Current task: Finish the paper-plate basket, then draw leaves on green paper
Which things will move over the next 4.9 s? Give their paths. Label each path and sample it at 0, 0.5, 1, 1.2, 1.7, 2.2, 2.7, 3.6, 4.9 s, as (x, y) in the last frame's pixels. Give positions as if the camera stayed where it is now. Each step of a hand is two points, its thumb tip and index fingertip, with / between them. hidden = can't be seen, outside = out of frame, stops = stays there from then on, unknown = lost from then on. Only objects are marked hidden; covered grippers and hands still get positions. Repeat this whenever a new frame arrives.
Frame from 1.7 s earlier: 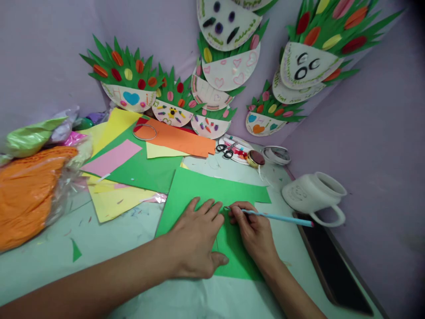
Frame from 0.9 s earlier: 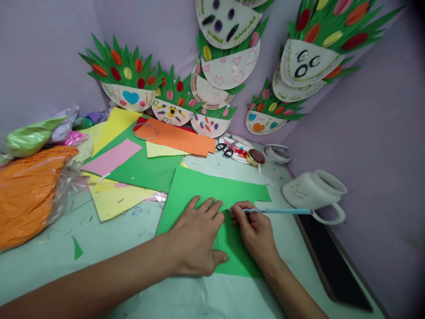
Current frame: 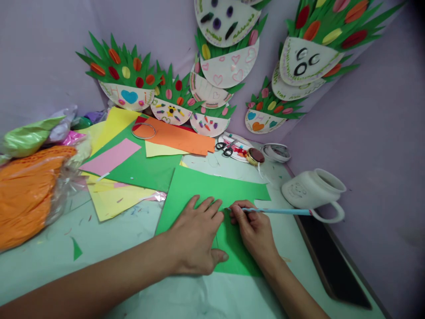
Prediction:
light blue pencil: (270, 211) (269, 210) (271, 217) (274, 222) (278, 237) (285, 255) (293, 275) (293, 277) (293, 284)
right hand: (233, 206)/(229, 217) (234, 208)/(231, 221) (235, 213)/(232, 228) (235, 217)/(232, 231) (238, 229)/(233, 240) (240, 241)/(234, 251) (241, 251)/(235, 258) (240, 254)/(235, 261) (240, 271)/(234, 283)

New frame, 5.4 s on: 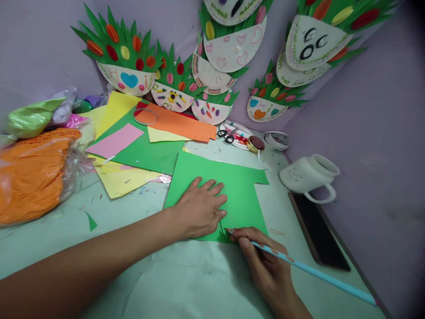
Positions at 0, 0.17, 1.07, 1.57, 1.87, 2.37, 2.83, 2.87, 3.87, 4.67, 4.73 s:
light blue pencil: (296, 263) (292, 261) (283, 251) (283, 250) (285, 250) (293, 251) (294, 249) (296, 249) (252, 233) (266, 201) (265, 201)
left hand: (224, 214)/(224, 203) (224, 214)/(224, 204) (224, 214)/(224, 204) (224, 215)/(224, 203) (224, 215)/(223, 204) (224, 215)/(223, 204) (224, 215)/(224, 203) (224, 215)/(224, 203) (226, 233)/(227, 202) (224, 232)/(226, 202) (223, 232)/(225, 202)
right hand: (241, 239)/(231, 238) (238, 238)/(230, 237) (232, 229)/(225, 229) (233, 229)/(226, 230) (233, 231)/(228, 233) (237, 240)/(232, 245) (241, 242)/(239, 257) (244, 240)/(240, 254) (235, 228)/(231, 213) (232, 214)/(230, 226) (231, 214)/(229, 225)

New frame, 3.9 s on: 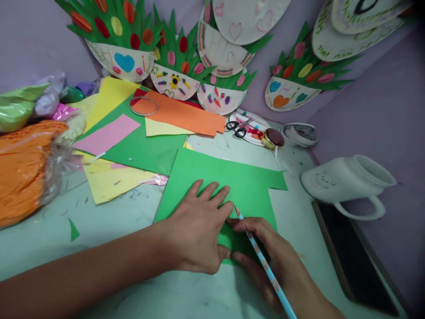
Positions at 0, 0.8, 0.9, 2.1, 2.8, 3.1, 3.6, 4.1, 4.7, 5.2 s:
light blue pencil: (264, 262) (287, 224) (286, 224) (279, 213) (276, 207) (274, 204) (269, 200) (261, 184) (262, 179) (260, 168)
left hand: (229, 253)/(233, 212) (226, 251)/(231, 211) (225, 250)/(230, 212) (224, 250)/(231, 212) (226, 252)/(232, 213) (226, 252)/(232, 210) (239, 271)/(234, 250) (231, 259)/(230, 248) (237, 256)/(232, 237) (230, 245)/(230, 231)
right hand: (240, 249)/(236, 231) (237, 233)/(234, 249) (236, 233)/(233, 247) (235, 228)/(233, 243) (233, 220)/(228, 227) (233, 217)/(228, 223) (232, 215)/(228, 222) (229, 199)/(228, 208) (229, 191)/(228, 201) (229, 179)/(229, 187)

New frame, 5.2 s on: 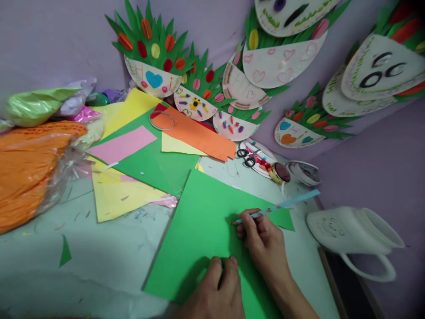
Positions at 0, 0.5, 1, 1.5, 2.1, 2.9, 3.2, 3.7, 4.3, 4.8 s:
light blue pencil: (276, 207) (276, 202) (278, 198) (281, 199) (319, 272) outside outside (271, 298) outside outside
green paper sheet with notched edge: (218, 243) (218, 243) (218, 243) (218, 243) (218, 243) (229, 236) (237, 238) (236, 237) (246, 245) (244, 244)
left hand: (237, 292)/(236, 271) (246, 276)/(241, 247) (245, 270)/(238, 252) (243, 273)/(237, 249) (247, 293)/(238, 246) (223, 294)/(239, 253) (236, 290)/(248, 253) (236, 275)/(245, 243) (242, 264)/(247, 236) (244, 267)/(248, 237)
right hand: (243, 213)/(239, 220) (243, 207)/(240, 213) (244, 202)/(242, 209) (245, 200)/(244, 207) (283, 225)/(274, 216) (279, 276)/(272, 257) (296, 279)/(286, 257) (264, 261)/(249, 244) (254, 315)/(267, 278) outside/(254, 271)

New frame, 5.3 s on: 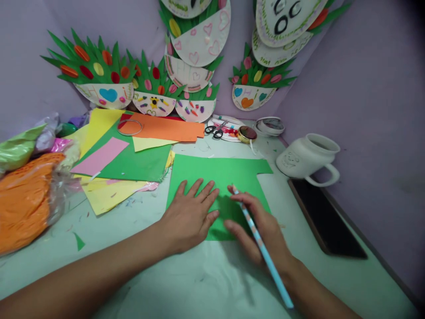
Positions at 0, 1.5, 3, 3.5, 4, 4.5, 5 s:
light blue pencil: (261, 245) (251, 219) (304, 155) (246, 154) (243, 158) stops
right hand: (228, 222)/(232, 198) (249, 204)/(238, 191) (247, 161)/(240, 167) (219, 160)/(218, 169) (216, 163)/(215, 171) stops

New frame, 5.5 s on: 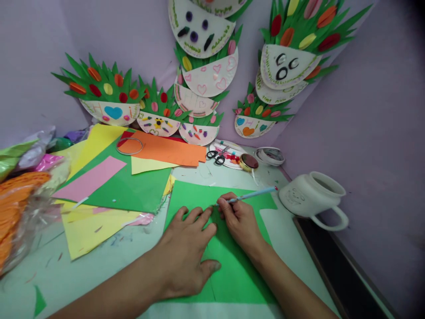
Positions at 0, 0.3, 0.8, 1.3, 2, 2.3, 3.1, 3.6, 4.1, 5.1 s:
light blue pencil: (246, 197) (246, 199) (248, 205) (254, 218) (265, 244) (268, 256) (284, 305) (319, 311) (286, 314) (287, 310)
right hand: (220, 200)/(217, 208) (220, 202)/(217, 211) (222, 208)/(219, 220) (224, 219)/(222, 231) (227, 242)/(225, 257) (228, 252)/(227, 271) (230, 296)/(225, 313) (251, 289)/(244, 311) (224, 290)/(216, 294) (224, 293)/(219, 302)

